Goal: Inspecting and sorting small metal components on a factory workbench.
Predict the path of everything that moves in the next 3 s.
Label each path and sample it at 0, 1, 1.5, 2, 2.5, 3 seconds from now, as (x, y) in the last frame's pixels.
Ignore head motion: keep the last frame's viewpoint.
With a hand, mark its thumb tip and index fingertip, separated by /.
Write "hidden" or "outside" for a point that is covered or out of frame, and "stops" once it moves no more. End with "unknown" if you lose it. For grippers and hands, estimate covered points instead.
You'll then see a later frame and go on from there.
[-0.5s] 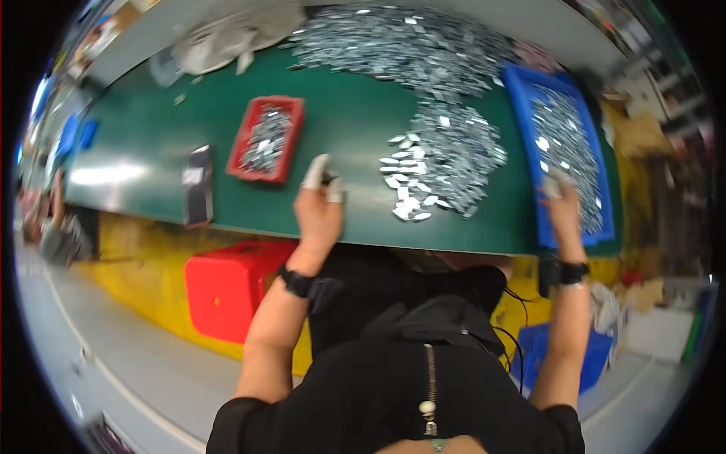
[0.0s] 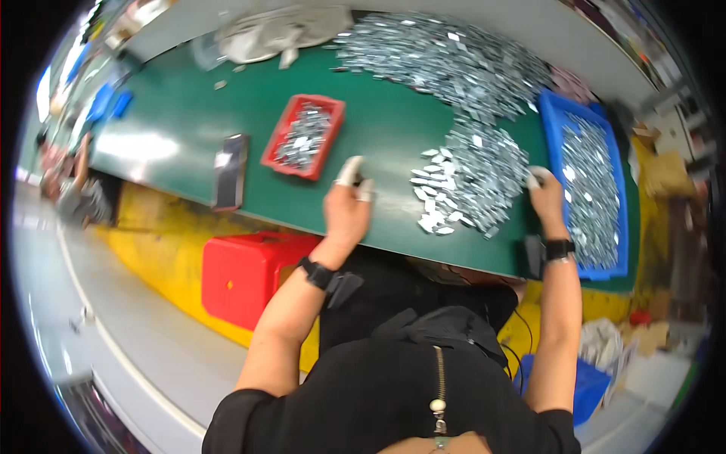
small silver metal component: hidden (447, 236) (445, 240) (457, 253) hidden hidden
left hand: (366, 181)/(359, 160) (447, 249)/(456, 213) (452, 258)/(458, 221) (452, 267)/(464, 229) (369, 183)/(377, 174) (369, 194)/(360, 169)
right hand: (529, 177)/(531, 170) (456, 245)/(461, 237) (455, 248)/(461, 240) (464, 245)/(465, 244) (536, 231)/(539, 225) (532, 184)/(535, 177)

